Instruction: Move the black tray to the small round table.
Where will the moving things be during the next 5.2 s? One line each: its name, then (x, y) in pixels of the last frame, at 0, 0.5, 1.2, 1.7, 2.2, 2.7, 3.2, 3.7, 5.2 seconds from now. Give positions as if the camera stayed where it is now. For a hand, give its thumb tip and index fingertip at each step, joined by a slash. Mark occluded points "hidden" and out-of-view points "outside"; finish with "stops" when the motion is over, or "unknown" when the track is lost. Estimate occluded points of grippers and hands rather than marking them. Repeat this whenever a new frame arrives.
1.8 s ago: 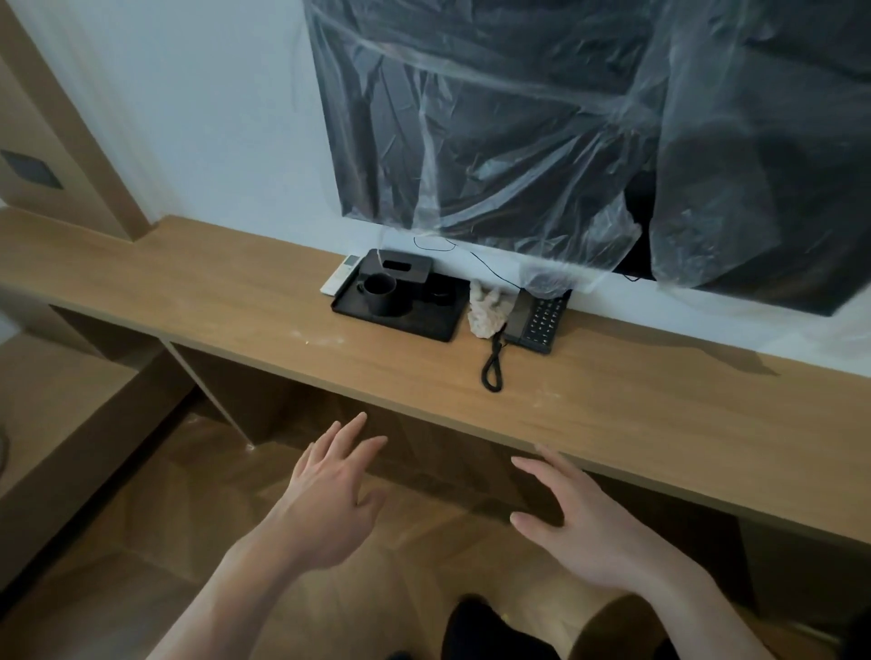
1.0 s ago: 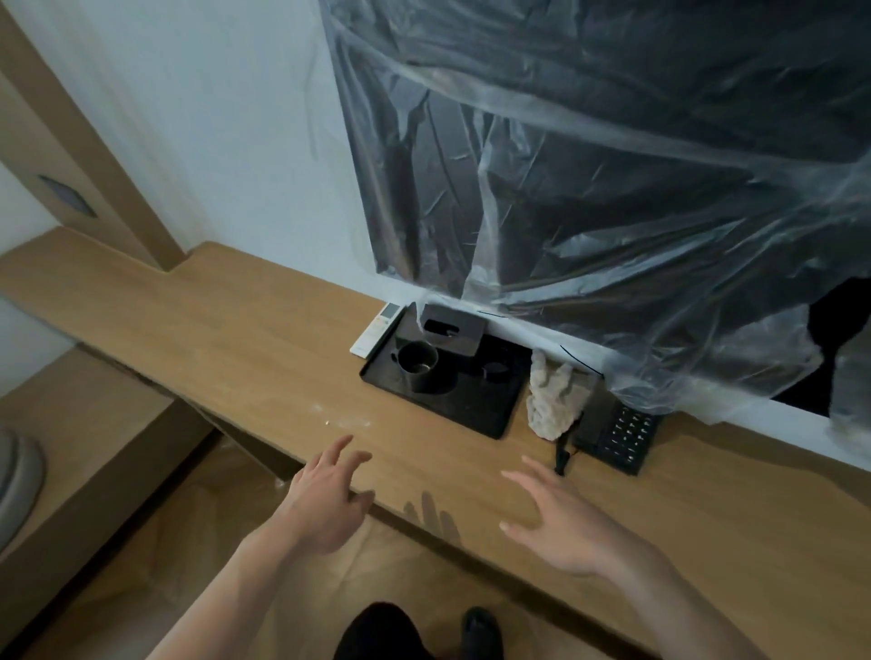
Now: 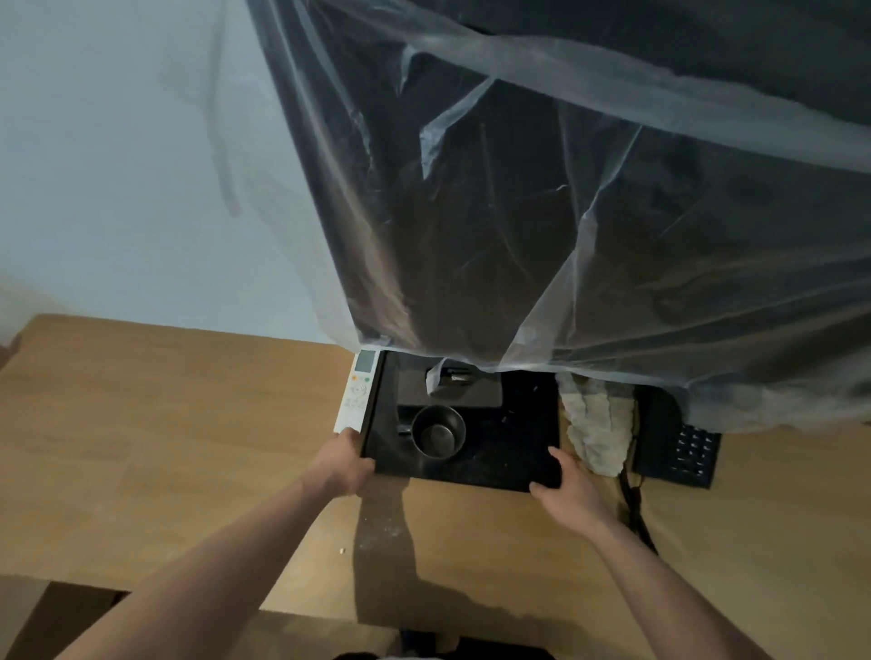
black rectangular tray: (463, 426) (464, 434) (477, 460) (512, 587) outside outside outside hidden hidden
left hand: (365, 462)/(356, 445) (369, 450)/(362, 454) (360, 525)/(366, 512) outside outside outside outside unknown
right hand: (532, 482)/(552, 444) (543, 461)/(569, 457) (589, 502)/(581, 484) (679, 649)/(670, 610) outside outside unknown

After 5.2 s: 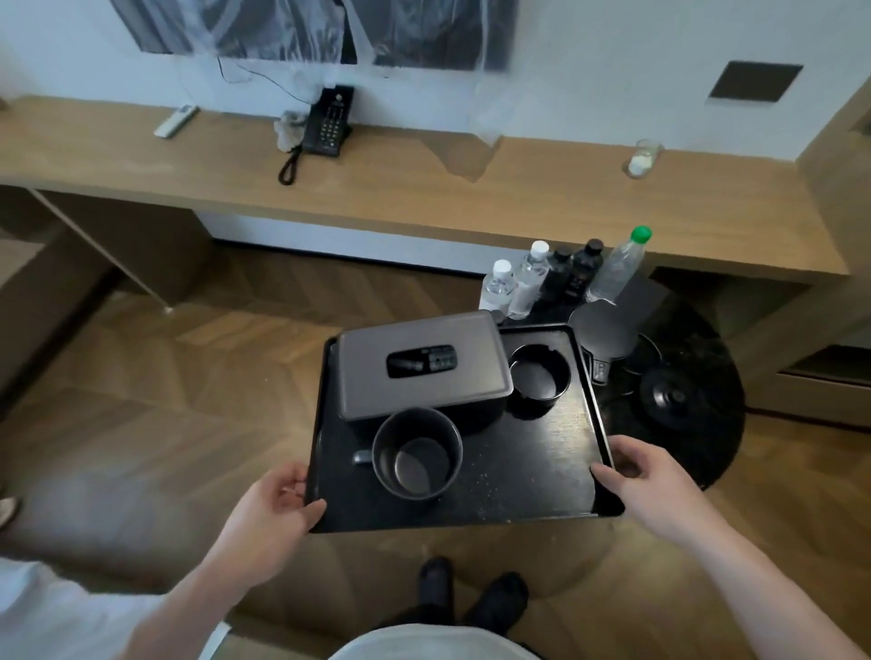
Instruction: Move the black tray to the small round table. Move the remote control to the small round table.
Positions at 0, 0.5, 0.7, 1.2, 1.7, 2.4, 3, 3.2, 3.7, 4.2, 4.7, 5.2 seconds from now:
black rectangular tray: (459, 427) (533, 523) (573, 540) (648, 529) (649, 504) (666, 461) (667, 438) (671, 438) (679, 419) (679, 419) (679, 419) hidden
left hand: (322, 510)/(327, 491) (399, 617)/(389, 598) (448, 639)/(434, 618) (550, 612)/(539, 597) (569, 570)/(563, 558) (609, 538)/(594, 525) (625, 522)/(613, 514) (617, 522)/(610, 511) (595, 503)/(571, 463) (379, 461)/(342, 401) (255, 390)/(219, 337) (155, 277)/(127, 236)
right hand: (590, 464)/(582, 457) (673, 578)/(661, 573) (715, 591)/(698, 582) (771, 578)/(760, 567) (754, 548)/(754, 543) (771, 469)/(765, 453) (757, 424)/(754, 406) (748, 431)/(743, 413) (694, 432)/(676, 400) (504, 415)/(482, 354) (357, 355)/(348, 307) (256, 252)/(259, 224)

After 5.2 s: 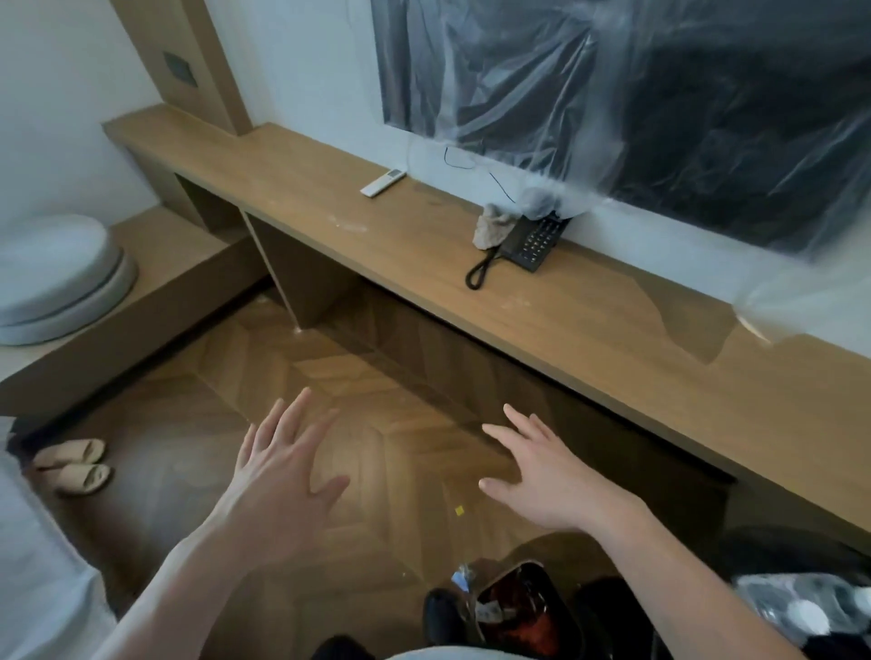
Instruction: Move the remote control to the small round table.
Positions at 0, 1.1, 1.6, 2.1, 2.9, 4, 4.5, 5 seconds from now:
white remote control: (382, 182) (382, 182) (382, 182) (383, 176) (423, 211) (485, 486) (637, 652) outside
left hand: (350, 471)/(336, 400) (297, 246)/(304, 222) (346, 204)/(349, 195) (377, 189)/(371, 186) (402, 213)/(409, 212) (374, 363)/(393, 358) (477, 514)/(495, 480) outside/(594, 650)
right hand: (477, 479)/(481, 419) (381, 266)/(404, 253) (408, 207)/(428, 197) (417, 208)/(441, 210) (432, 215)/(447, 222) (463, 483)/(499, 478) outside/(653, 639) outside

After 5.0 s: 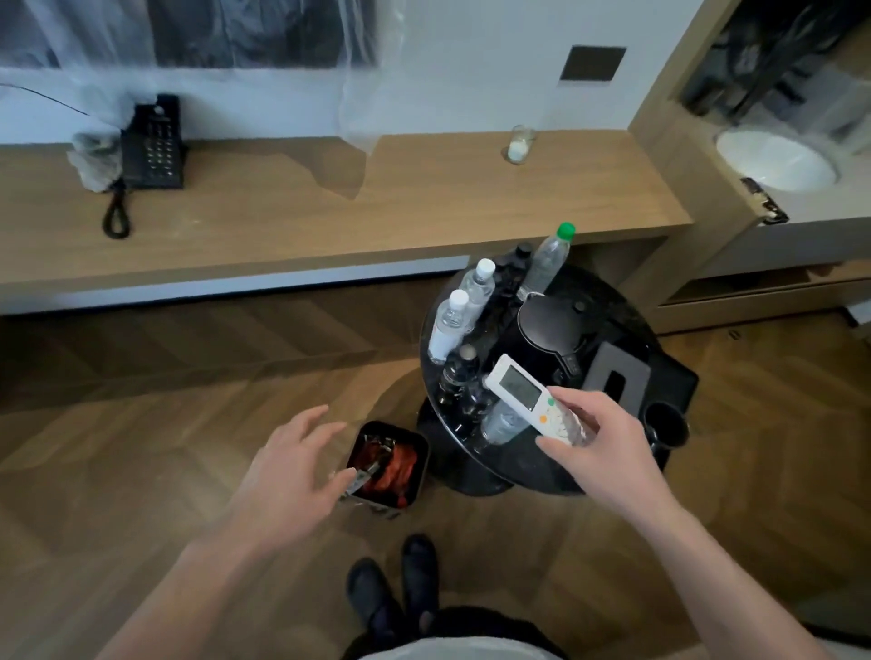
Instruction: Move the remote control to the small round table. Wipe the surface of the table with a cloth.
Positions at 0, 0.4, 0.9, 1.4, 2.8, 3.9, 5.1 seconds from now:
white remote control: (543, 410) (618, 466) (554, 448) (534, 439) hidden hidden hidden
light gray cloth: (95, 161) (95, 161) (95, 161) (95, 161) (95, 161) (95, 161) outside
left hand: (353, 465)/(346, 417) (422, 507)/(400, 464) (501, 519)/(468, 481) (483, 543)/(448, 499) outside outside outside
right hand: (540, 442)/(547, 391) (602, 475)/(612, 452) (537, 459)/(552, 441) (521, 457)/(544, 435) (92, 378)/(89, 321) outside/(12, 184) outside

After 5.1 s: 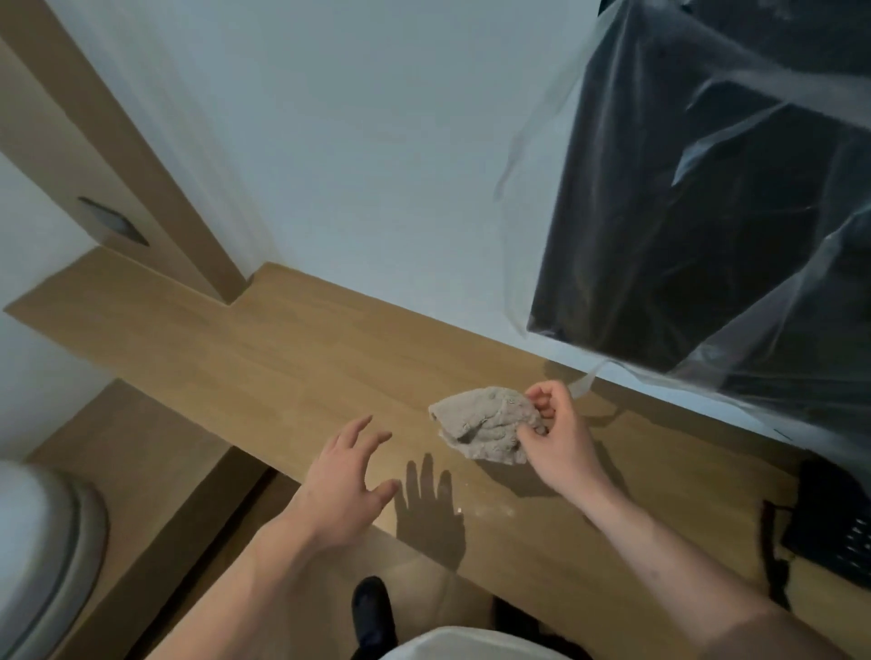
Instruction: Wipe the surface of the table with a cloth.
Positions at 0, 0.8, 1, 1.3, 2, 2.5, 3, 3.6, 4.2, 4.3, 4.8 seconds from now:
light gray cloth: (490, 423) (400, 411) (404, 412) (411, 410) (295, 336) (262, 392) (260, 361) (368, 473) (330, 416) (365, 443) (277, 425)
left hand: (402, 475)/(392, 425) (222, 458)/(222, 423) (209, 458)/(207, 419) (205, 416)/(195, 377) (197, 399)/(186, 342) (195, 403)/(185, 347) (195, 404)/(187, 348) (197, 403)/(190, 351) (200, 406)/(204, 369) (202, 406)/(195, 361) (199, 409)/(203, 370)
right hand: (520, 425)/(527, 400) (386, 426)/(418, 386) (368, 435)/(412, 391) (360, 411)/(404, 384) (264, 341)/(277, 326) (255, 405)/(245, 390) (248, 377)/(248, 354) (332, 480)/(349, 463) (310, 424)/(322, 404) (339, 457)/(352, 437) (251, 430)/(259, 410)

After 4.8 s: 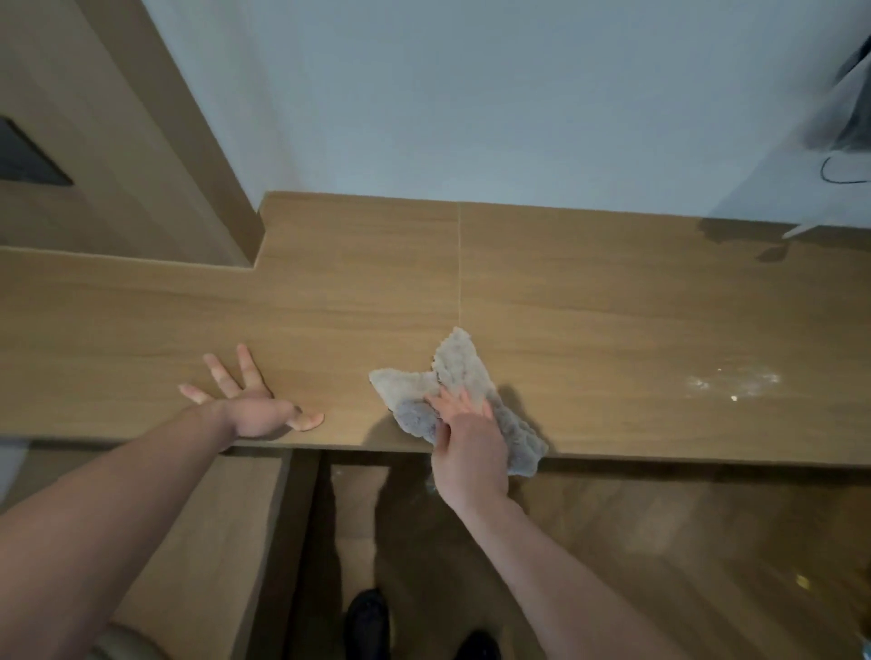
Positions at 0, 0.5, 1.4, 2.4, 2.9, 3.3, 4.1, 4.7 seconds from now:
light gray cloth: (456, 401) (564, 382) (463, 364) (239, 385) (413, 378) (346, 390) (728, 441) (781, 412)
left hand: (327, 427)/(264, 377) (324, 418)/(240, 357) (324, 420)/(233, 350) (158, 354)/(146, 339) (246, 427)/(176, 355) (250, 426)/(190, 361) (526, 428)/(488, 351) (540, 430)/(500, 368)
right hand: (441, 420)/(432, 390) (548, 394)/(537, 387) (443, 393)/(449, 343) (237, 427)/(189, 382) (434, 407)/(415, 363) (351, 429)/(334, 380) (760, 453)/(741, 417) (737, 425)/(752, 386)

